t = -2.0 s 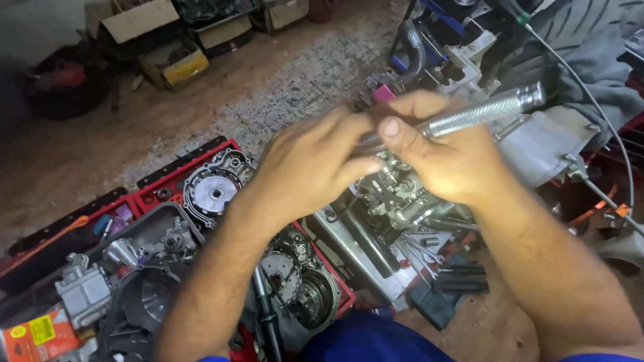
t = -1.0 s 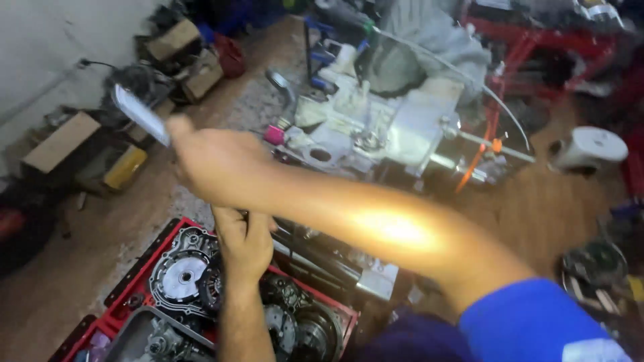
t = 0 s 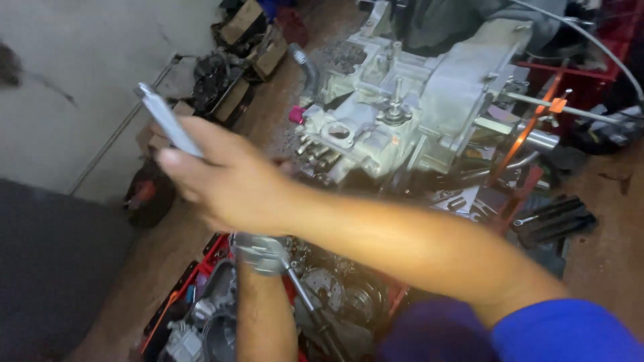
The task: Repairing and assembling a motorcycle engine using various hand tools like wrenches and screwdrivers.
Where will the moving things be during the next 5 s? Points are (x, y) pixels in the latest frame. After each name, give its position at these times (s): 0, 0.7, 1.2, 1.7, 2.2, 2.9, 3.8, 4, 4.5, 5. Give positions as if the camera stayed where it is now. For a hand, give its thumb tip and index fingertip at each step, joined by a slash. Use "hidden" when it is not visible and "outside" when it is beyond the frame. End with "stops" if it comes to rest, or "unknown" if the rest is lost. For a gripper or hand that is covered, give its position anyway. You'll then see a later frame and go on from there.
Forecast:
chrome ratchet wrench with socket: (206, 176) (517, 268) (561, 236) (258, 140) (289, 157) (258, 123) (253, 146) (257, 155) (276, 172) (280, 147)
left hand: (295, 173)/(301, 174) (291, 156)/(292, 175) (284, 152)/(286, 175) (238, 187)/(263, 173) (255, 186)/(281, 179) (255, 180)/(280, 168) (255, 187)/(271, 165) (269, 181)/(254, 159) (262, 185)/(257, 167) (243, 193)/(270, 170)
right hand: (164, 157)/(156, 158) (527, 286)/(495, 259) (560, 257)/(550, 265) (219, 105)/(240, 124) (272, 148)/(261, 138) (217, 132)/(225, 116) (240, 140)/(248, 157) (249, 153)/(236, 145) unknown

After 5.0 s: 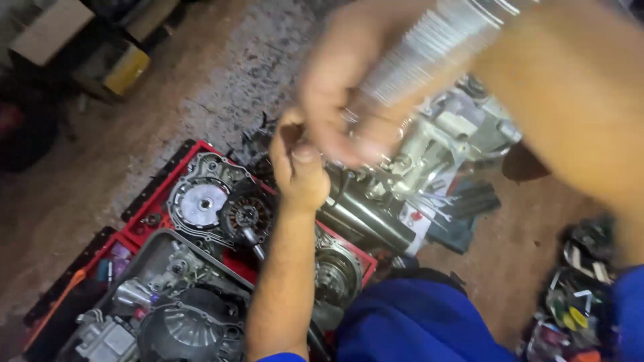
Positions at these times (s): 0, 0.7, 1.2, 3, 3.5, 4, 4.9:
chrome ratchet wrench with socket: (387, 85) (218, 77) (612, 247) (427, 98) (340, 98) (292, 123) (253, 61)
left hand: (298, 146)/(320, 117) (335, 150)/(333, 132) (336, 96)/(317, 128) (301, 149)/(328, 125) (302, 152)/(330, 127) (287, 141)/(315, 132) (280, 148)/(309, 137)
right hand: (287, 30)/(286, 20) (164, 30)/(193, 58) (630, 276)/(564, 230) (435, 87)/(373, 106) (407, 97)/(405, 129) (275, 111)/(283, 133) (244, 76)/(244, 18)

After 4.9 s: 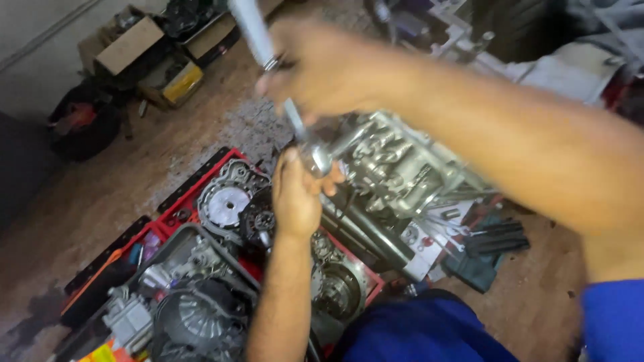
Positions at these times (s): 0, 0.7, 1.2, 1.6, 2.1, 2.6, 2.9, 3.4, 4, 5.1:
chrome ratchet wrench with socket: (280, 80) (410, 145) (293, 68) (388, 271) (570, 315) (546, 299) (584, 309) (401, 95) (405, 216) (271, 82)
left hand: (296, 152)/(323, 147) (316, 164)/(329, 149) (303, 142)/(320, 129) (359, 125)/(349, 133) (352, 124)/(328, 144) (348, 115)/(332, 141) (351, 115)/(345, 148) (297, 143)/(335, 143) (312, 162)/(335, 145) (289, 162)/(324, 157)
right hand: (269, 91)/(277, 48) (359, 162)/(358, 165) (264, 67)/(274, 66) (375, 306)/(373, 295) (558, 337)/(545, 334) (528, 312)/(526, 311) (579, 329)/(571, 300) (400, 92)/(403, 84) (380, 226)/(368, 212) (273, 101)/(285, 115)

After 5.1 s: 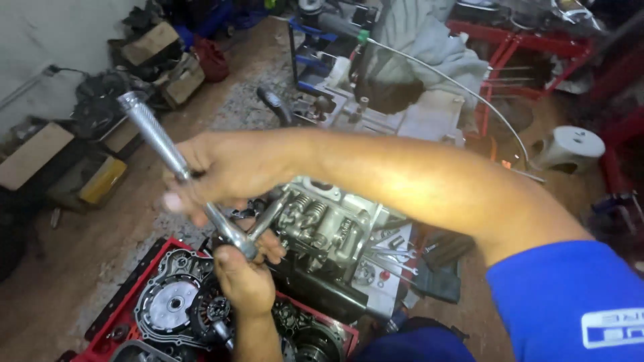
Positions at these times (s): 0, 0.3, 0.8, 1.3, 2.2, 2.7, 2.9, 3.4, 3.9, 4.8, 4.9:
chrome ratchet wrench with socket: (189, 181) (184, 178) (168, 192) (264, 186) (245, 182) (174, 186) (160, 203) (438, 183) (473, 266) (309, 161) (302, 162)
left hand: (225, 250)/(262, 232) (222, 254)/(262, 223) (222, 254)/(265, 236) (229, 247)/(268, 245) (228, 241)/(252, 234) (214, 244)/(247, 235) (213, 253)/(254, 255) (278, 194)/(267, 213) (273, 200)/(257, 215) (237, 227)/(257, 210) (235, 236)/(253, 218)
right hand: (190, 204)/(208, 211) (172, 205)/(190, 211) (204, 236)/(210, 228) (243, 228)/(238, 220) (239, 233)/(238, 231) (186, 238)/(208, 232) (149, 228)/(167, 219) (419, 202)/(408, 216) (474, 299)/(464, 289) (283, 178)/(288, 173) (281, 175)/(285, 165)

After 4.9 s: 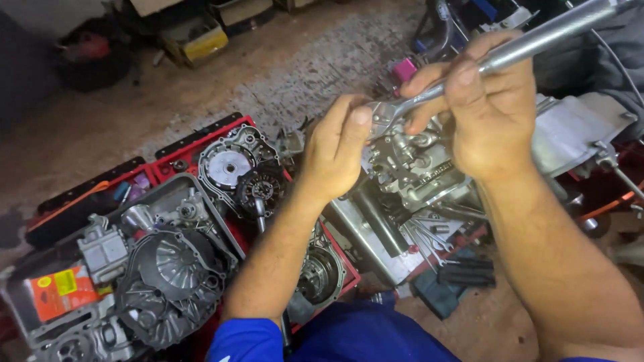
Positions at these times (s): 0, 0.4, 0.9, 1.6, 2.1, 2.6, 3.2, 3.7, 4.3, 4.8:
chrome ratchet wrench with socket: (478, 68) (407, 193) (407, 65) (355, 7) (530, 38) outside (464, 251) (430, 224) stops
left hand: (362, 113)/(375, 112) (356, 127)/(375, 119) (340, 122)/(364, 119) (327, 121)/(346, 121) (386, 121)/(376, 118) (373, 107)/(344, 130) (369, 99)/(353, 117) (380, 114)/(369, 134) (389, 118)/(368, 121) (381, 109)/(369, 128)
right hand: (459, 67)/(462, 63) (400, 214)/(406, 210) (376, 99)/(387, 119) (310, 13)/(326, 40) (479, 57)/(428, 73) outside (434, 248)/(429, 246) (427, 239)/(418, 235) (435, 247)/(431, 239) (428, 259)/(421, 249)

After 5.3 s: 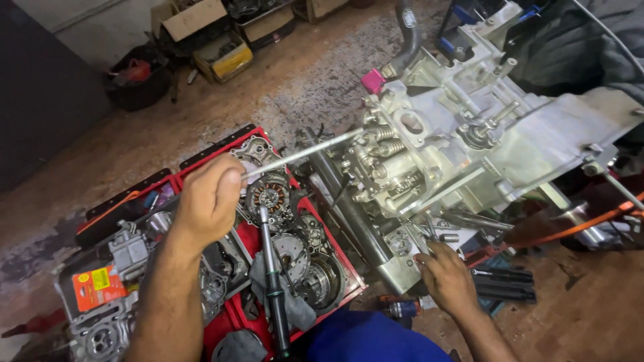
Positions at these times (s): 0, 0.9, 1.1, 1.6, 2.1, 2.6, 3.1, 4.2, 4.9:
long steel engine bolt: (300, 155) (295, 227) (309, 247) (359, 300) (367, 303) (294, 284) (273, 263) hidden (289, 266)
left hand: (235, 172)/(242, 186) (221, 249)/(236, 251) (237, 274)/(249, 275) (307, 322)/(313, 313) (317, 323)/(315, 310) (258, 314)/(264, 313) (243, 296)/(254, 297) (390, 269)/(385, 255) (413, 269)/(413, 263)
right hand: (423, 268)/(420, 257) (411, 274)/(410, 264) (415, 275)/(413, 267) (425, 288)/(416, 278) (427, 293)/(428, 282) (431, 308)/(430, 303) (427, 309)/(426, 295) (436, 278)/(440, 267) (430, 225)/(433, 221)

